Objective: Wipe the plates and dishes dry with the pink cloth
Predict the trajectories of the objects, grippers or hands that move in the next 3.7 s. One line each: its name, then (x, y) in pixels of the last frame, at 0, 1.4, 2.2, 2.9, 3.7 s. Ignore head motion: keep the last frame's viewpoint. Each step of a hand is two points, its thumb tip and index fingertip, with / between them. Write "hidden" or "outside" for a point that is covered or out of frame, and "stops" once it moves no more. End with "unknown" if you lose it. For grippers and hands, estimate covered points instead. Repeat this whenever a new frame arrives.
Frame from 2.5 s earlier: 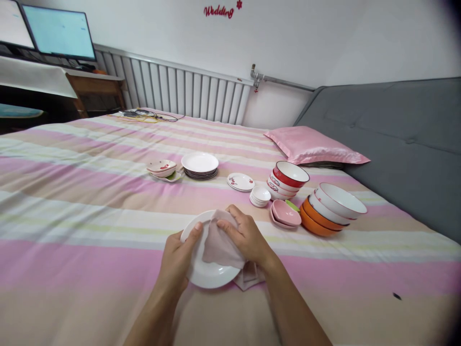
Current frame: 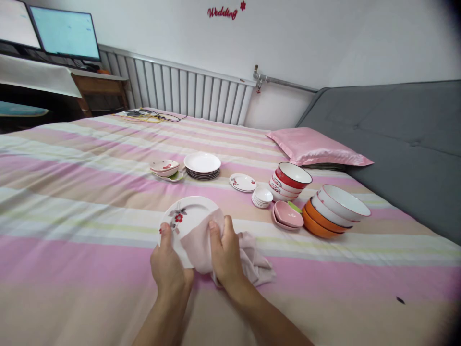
small white plate with red flowers: (190, 231) (202, 233) (197, 243) (187, 239) (186, 243)
pink cloth: (234, 252) (223, 245) (228, 249) (258, 234) (200, 233)
left hand: (168, 224)/(176, 222) (186, 221)/(190, 216) (171, 223)/(198, 214) (153, 224)/(189, 208) (159, 224)/(183, 215)
right hand: (214, 222)/(216, 231) (223, 214)/(227, 221) (225, 218)/(221, 221) (274, 197)/(271, 200) (194, 247)/(181, 236)

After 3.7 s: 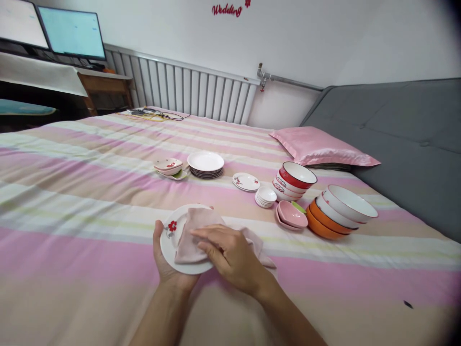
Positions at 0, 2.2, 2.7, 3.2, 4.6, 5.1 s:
small white plate with red flowers: (191, 240) hidden (209, 257) (180, 237) (200, 218) (198, 235)
pink cloth: (205, 231) (242, 245) (255, 249) (245, 254) (240, 235) (248, 244)
left hand: (164, 221)/(188, 212) (183, 255)/(173, 224) (188, 228)/(213, 219) (153, 224)/(186, 206) (201, 218)/(196, 214) (218, 236)/(210, 237)
right hand: (199, 245)/(186, 233) (181, 263)/(170, 239) (205, 232)/(215, 201) (173, 277)/(190, 224) (250, 203)/(241, 197) (203, 237)/(195, 213)

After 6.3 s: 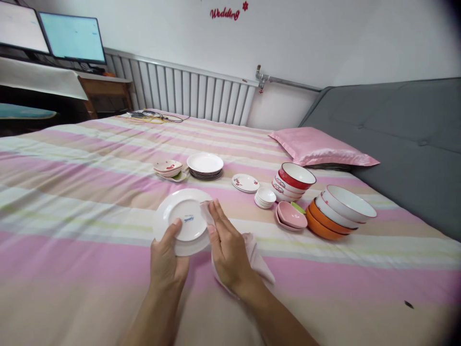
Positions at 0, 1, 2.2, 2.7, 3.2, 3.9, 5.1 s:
small white plate with red flowers: (185, 221) (195, 222) (212, 212) (186, 216) (202, 229) (210, 293) (191, 215)
pink cloth: (252, 256) (255, 258) (255, 259) (251, 258) (225, 216) (253, 285) (246, 249)
left hand: (182, 218)/(177, 208) (192, 219)/(191, 208) (212, 228)/(212, 209) (187, 222)/(185, 205) (201, 233)/(194, 207) (192, 239)/(214, 227) (194, 220)/(189, 205)
right hand: (211, 228)/(209, 203) (215, 226)/(215, 200) (230, 216)/(235, 200) (208, 238)/(212, 208) (228, 227)/(221, 200) (215, 247)/(199, 233) (205, 234)/(202, 208)

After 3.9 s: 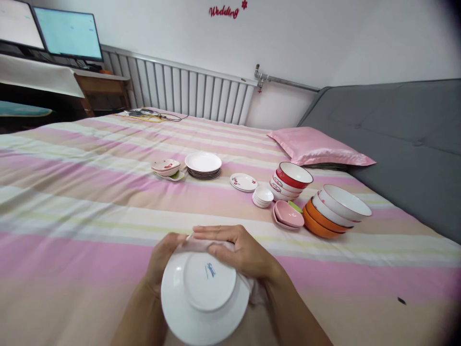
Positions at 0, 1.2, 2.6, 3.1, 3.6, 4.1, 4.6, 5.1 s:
small white plate with red flowers: (206, 291) (188, 214) (204, 227) (203, 248) (214, 247) (225, 245) (225, 240) (209, 229)
pink cloth: (249, 284) (242, 248) (215, 200) (212, 213) (243, 230) (244, 275) (247, 269) (226, 277)
left hand: (188, 238)/(211, 226) (191, 219)/(186, 204) (213, 238)/(211, 229) (218, 248)/(217, 235) (219, 258)/(218, 259) (232, 258)/(217, 267) (233, 251)/(220, 265) (213, 233)/(211, 234)
right hand: (211, 246)/(195, 232) (201, 233)/(199, 207) (223, 225)/(220, 198) (207, 241)/(190, 227) (195, 251)/(193, 241) (234, 216)/(241, 236) (247, 203)/(251, 227) (247, 206)/(228, 212)

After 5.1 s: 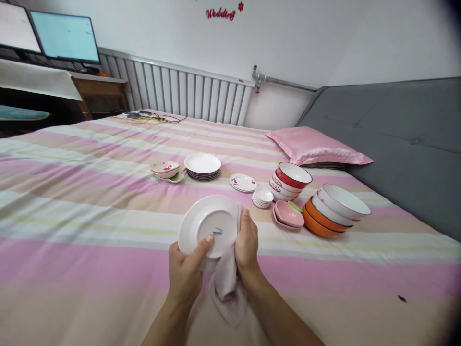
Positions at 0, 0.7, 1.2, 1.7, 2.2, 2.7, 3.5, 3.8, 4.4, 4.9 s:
small white plate with red flowers: (210, 231) (219, 223) (221, 260) (210, 239) (202, 234) (180, 220) (230, 204) (238, 193) (231, 179) (237, 171)
pink cloth: (228, 279) (226, 283) (246, 296) (231, 288) (218, 293) (224, 275) (220, 252) stops
left hand: (214, 235)/(212, 235) (214, 236)/(213, 221) (230, 252)/(225, 248) (211, 230)/(209, 224) (198, 225)/(194, 221) (171, 218)/(169, 214) (203, 222)/(197, 198) (204, 216)/(198, 211) (204, 213)/(200, 212) (200, 212)/(196, 212)
right hand: (247, 207)/(228, 213) (249, 203)/(234, 208) (227, 219)/(236, 234) (237, 205)/(230, 221) (240, 215)/(225, 217) (234, 210)/(224, 219) (235, 206)/(227, 209) (242, 204)/(238, 201) (236, 191)/(237, 189) (243, 173)/(246, 174)

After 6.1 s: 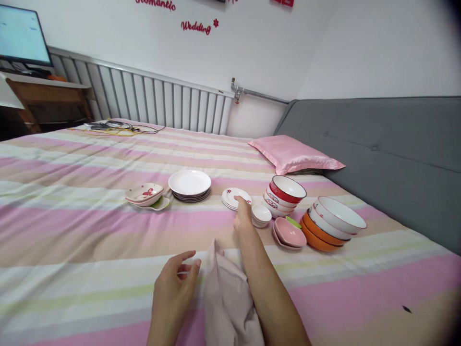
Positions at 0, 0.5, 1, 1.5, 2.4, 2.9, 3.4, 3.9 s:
pink cloth: (228, 298) (228, 298) (228, 298) (228, 298) (228, 298) (228, 298) (231, 313) (259, 227)
large plain white plate: (189, 182) (189, 182) (189, 182) (189, 182) (194, 187) (178, 259) (147, 253) (179, 252)
left hand: (200, 259)/(193, 255) (198, 261)/(194, 257) (195, 263)/(193, 258) (194, 262)/(192, 257) (188, 261)/(186, 256) (150, 252)/(157, 245) (120, 256)/(128, 245) (151, 257)/(158, 242)

